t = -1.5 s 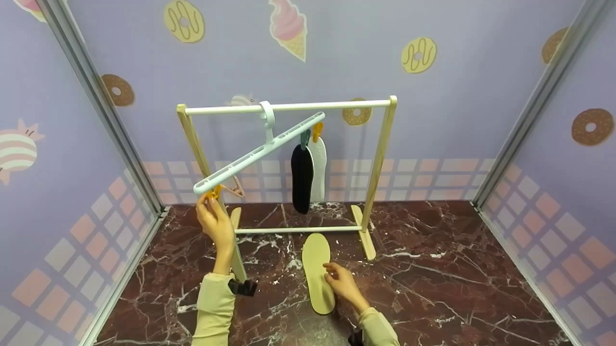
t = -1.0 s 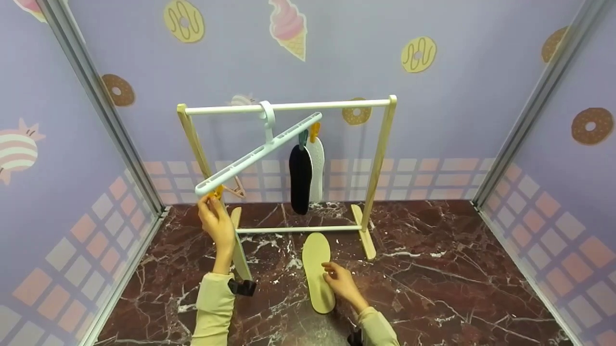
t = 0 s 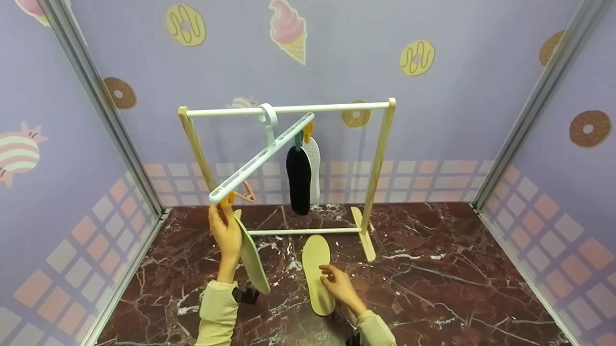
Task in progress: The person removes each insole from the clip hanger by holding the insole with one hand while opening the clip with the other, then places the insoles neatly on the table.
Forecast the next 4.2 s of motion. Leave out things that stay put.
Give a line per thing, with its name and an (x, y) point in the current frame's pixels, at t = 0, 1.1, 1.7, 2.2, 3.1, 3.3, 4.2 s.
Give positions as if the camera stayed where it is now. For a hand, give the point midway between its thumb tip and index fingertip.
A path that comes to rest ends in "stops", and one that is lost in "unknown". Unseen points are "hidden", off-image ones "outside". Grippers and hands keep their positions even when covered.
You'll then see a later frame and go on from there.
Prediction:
beige insole: (251, 257) (269, 261) (274, 261) stops
left hand: (222, 197) (235, 203) (240, 205) stops
right hand: (317, 269) (305, 264) (302, 265) (298, 267) (292, 270) (292, 272) (292, 275)

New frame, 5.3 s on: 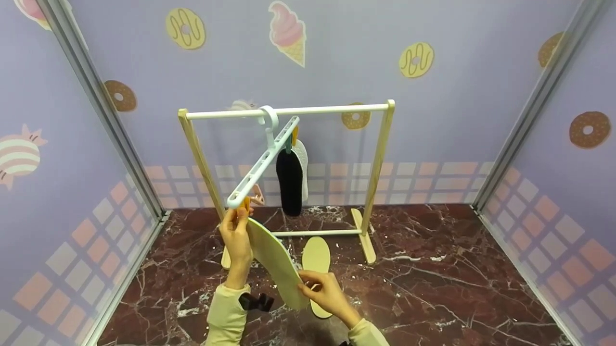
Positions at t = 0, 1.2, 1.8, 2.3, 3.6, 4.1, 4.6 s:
beige insole: (275, 261) (276, 261) (277, 260) (278, 259) (284, 258) stops
left hand: (242, 198) (239, 198) (238, 198) (239, 202) (227, 200) (222, 202) (216, 200)

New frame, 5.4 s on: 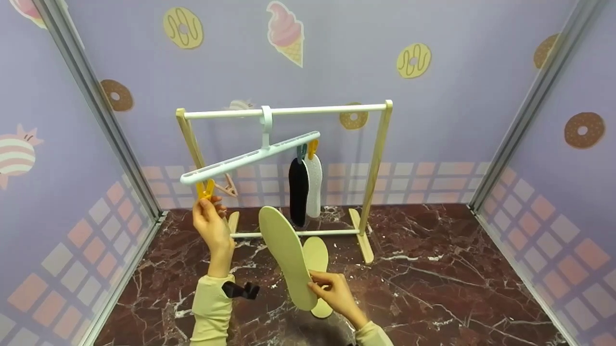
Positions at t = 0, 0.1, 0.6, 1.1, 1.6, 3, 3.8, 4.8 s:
beige insole: (289, 256) (289, 256) (291, 256) (293, 256) (298, 258) (308, 268) (312, 271) (315, 269)
left hand: (205, 194) (203, 193) (201, 193) (203, 193) (215, 198) (234, 206) stops
right hand: (303, 273) (303, 274) (305, 274) (307, 274) (309, 274) (317, 272) (320, 270) (323, 265)

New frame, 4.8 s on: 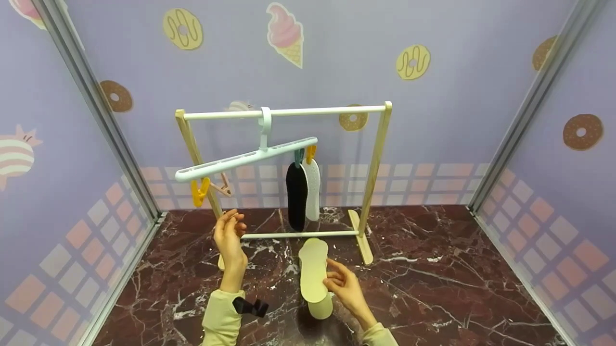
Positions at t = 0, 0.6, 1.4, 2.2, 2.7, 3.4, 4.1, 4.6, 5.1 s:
right hand: (323, 266) (323, 266) (323, 269) (323, 269) (322, 270) (320, 280) (319, 288) (319, 294) (319, 301)

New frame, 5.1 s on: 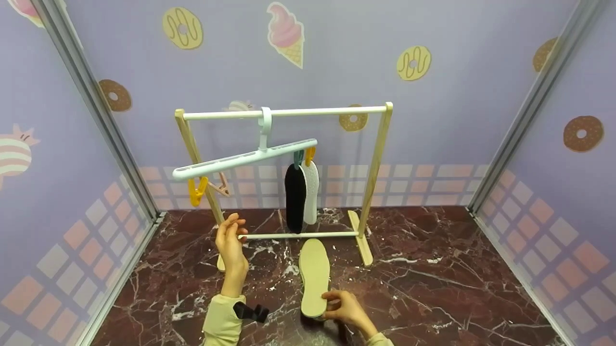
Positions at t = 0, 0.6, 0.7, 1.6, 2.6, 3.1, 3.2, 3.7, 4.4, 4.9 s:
left hand: (233, 215) (234, 215) (235, 215) (240, 216) (262, 211) (277, 200) (278, 197) (281, 176) (284, 155) (281, 149)
right hand: (319, 303) (319, 303) (320, 303) (322, 301) (322, 286) (326, 266) (326, 262) (326, 251) (327, 232) (328, 231)

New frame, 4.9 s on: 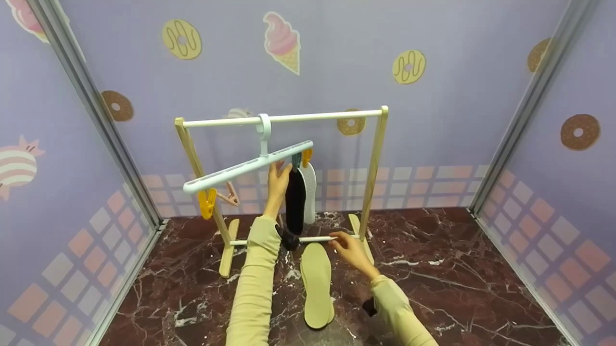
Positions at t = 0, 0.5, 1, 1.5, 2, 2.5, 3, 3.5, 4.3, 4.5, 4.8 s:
black insole: (295, 201) (295, 201) (309, 207) (310, 211) (313, 214) (314, 227) stops
left hand: (281, 154) (291, 157) (300, 160) (302, 164) (317, 170) (319, 174) (314, 169) stops
right hand: (328, 235) (327, 232) (324, 231) (313, 229) (309, 228) (310, 233) (314, 235) (317, 236) stops

